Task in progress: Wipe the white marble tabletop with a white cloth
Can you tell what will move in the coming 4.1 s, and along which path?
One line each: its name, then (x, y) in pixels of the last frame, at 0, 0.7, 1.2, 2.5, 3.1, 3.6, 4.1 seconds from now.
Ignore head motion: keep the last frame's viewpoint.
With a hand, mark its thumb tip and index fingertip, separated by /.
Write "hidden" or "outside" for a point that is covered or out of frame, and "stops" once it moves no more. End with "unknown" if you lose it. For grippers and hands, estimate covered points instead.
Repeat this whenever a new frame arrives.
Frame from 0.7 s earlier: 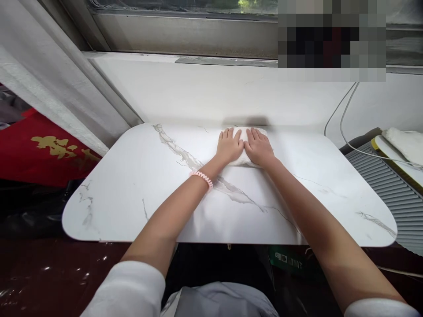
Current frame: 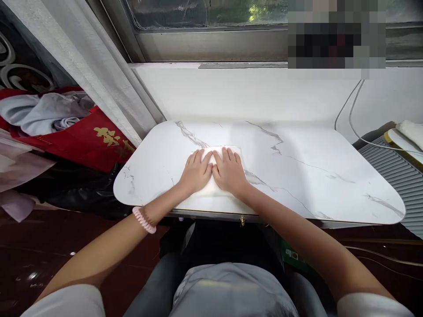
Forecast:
folded white cloth: (217, 171) (201, 130) (169, 132) (330, 151) (210, 147) (166, 169) (309, 168)
left hand: (209, 163)/(210, 153) (197, 123)/(200, 119) (162, 127)/(166, 123) (331, 142)/(326, 134) (206, 141)/(207, 133) (164, 163)/(158, 154) (308, 160)/(301, 149)
right hand: (215, 164)/(215, 151) (200, 124)/(203, 119) (165, 127)/(169, 120) (337, 146)/(337, 137) (211, 143)/(216, 133) (169, 165)/(169, 152) (313, 165)/(312, 150)

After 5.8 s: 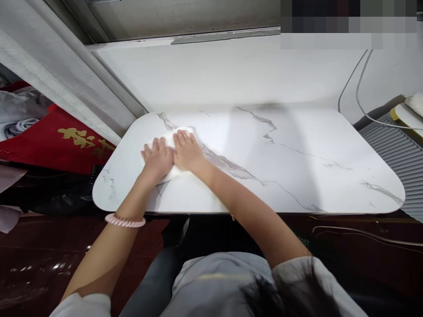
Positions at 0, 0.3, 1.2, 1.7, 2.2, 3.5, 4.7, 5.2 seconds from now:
folded white cloth: (174, 153) (253, 150) (240, 125) (141, 136) (229, 118) (327, 185) (273, 122) (254, 184)
right hand: (171, 150)/(174, 135) (251, 141)/(254, 128) (240, 122)/(248, 111) (132, 136)/(134, 125) (232, 115)/(227, 106) (339, 185)/(339, 165) (276, 116)/(278, 107) (259, 178)/(257, 158)

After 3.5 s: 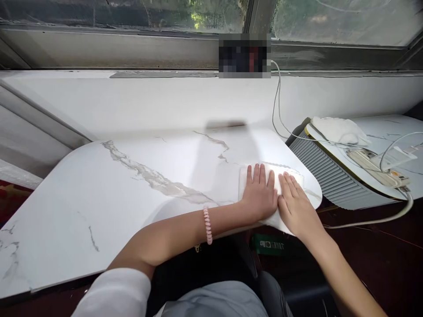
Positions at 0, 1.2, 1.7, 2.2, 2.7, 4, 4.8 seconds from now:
folded white cloth: (272, 195) (227, 143) (212, 207) (190, 184) (177, 148) (130, 165) (94, 158)
left hand: (277, 190)/(272, 172) (224, 137)/(224, 130) (213, 200)/(211, 181) (182, 174)/(185, 162) (170, 139)/(174, 133) (120, 160)/(125, 150) (86, 151)/(92, 144)
right hand: (279, 194)/(278, 176) (228, 138)/(229, 130) (215, 201)/(213, 181) (189, 178)/(193, 161) (178, 142)/(179, 132) (125, 163)/(127, 151) (86, 152)/(93, 142)

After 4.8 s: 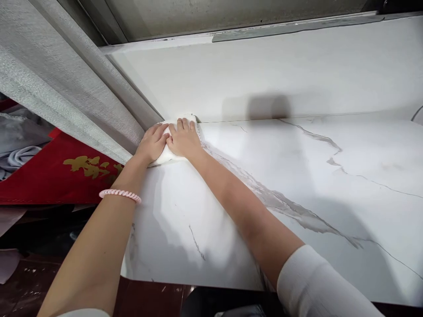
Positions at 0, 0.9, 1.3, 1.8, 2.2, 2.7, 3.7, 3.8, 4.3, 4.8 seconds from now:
folded white cloth: (172, 141) (168, 227) (195, 179) (213, 135) (223, 151) (259, 236) (278, 145) (282, 157) (324, 229) (330, 202)
left hand: (167, 133)/(169, 125) (162, 224)/(159, 198) (189, 174)/(189, 159) (210, 127)/(210, 119) (219, 145)/(217, 133) (258, 230)/(251, 199) (278, 140)/(270, 127) (283, 149)/(275, 135) (333, 225)/(315, 192) (340, 196)/(321, 171)
right hand: (170, 135)/(173, 124) (165, 232)/(164, 201) (195, 178)/(190, 159) (216, 129)/(210, 118) (226, 148)/(221, 134) (265, 238)/(253, 203) (285, 139)/(275, 128) (289, 149)/(279, 136) (341, 227)/(319, 196) (347, 194)/(325, 173)

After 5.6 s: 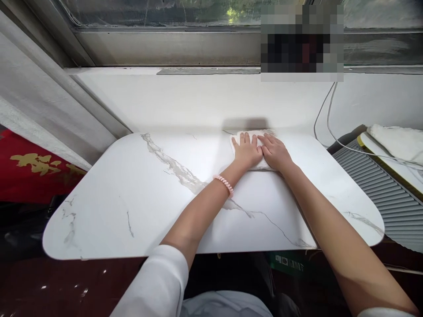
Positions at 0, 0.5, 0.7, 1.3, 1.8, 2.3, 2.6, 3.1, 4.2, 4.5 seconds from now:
folded white cloth: (258, 151) (282, 211) (292, 227) (289, 170) (299, 150) (314, 157) (331, 177) (338, 221) (274, 156) (267, 147)
left hand: (259, 146)/(254, 136) (287, 207)/(278, 184) (299, 222)/(289, 195) (293, 163)/(289, 151) (301, 144)/(295, 135) (319, 151)/(312, 142) (335, 171)/(328, 158) (344, 218)/(335, 195) (274, 149)/(273, 140) (266, 139)/(266, 132)
right hand: (263, 146)/(258, 138) (289, 207)/(281, 187) (303, 224)/(293, 200) (297, 163)/(290, 153) (304, 143)/(297, 136) (323, 153)/(317, 143) (339, 172)/(333, 160) (348, 221)/(341, 198) (279, 150)/(275, 141) (271, 141)/(267, 132)

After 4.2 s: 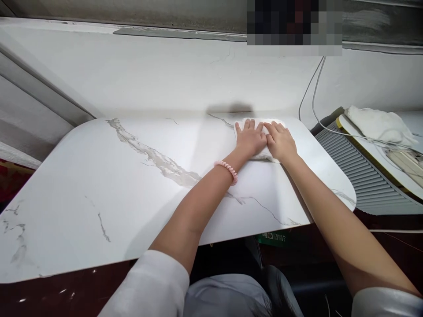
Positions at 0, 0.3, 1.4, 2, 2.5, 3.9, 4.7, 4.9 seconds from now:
folded white cloth: (262, 140) (255, 131) (239, 200) (213, 146) (198, 131) (170, 183) (147, 132) (147, 132)
left hand: (262, 132)/(261, 123) (254, 122)/(253, 115) (238, 195)/(237, 173) (211, 138)/(212, 127) (195, 123)/(195, 114) (161, 176)/(162, 159) (140, 123)/(142, 115) (140, 125)/(141, 116)
right hand: (267, 134)/(263, 124) (259, 124)/(255, 115) (242, 196)/(241, 174) (216, 138)/(216, 126) (202, 124)/(199, 114) (169, 176)/(168, 157) (147, 123)/(147, 117) (146, 126)/(147, 117)

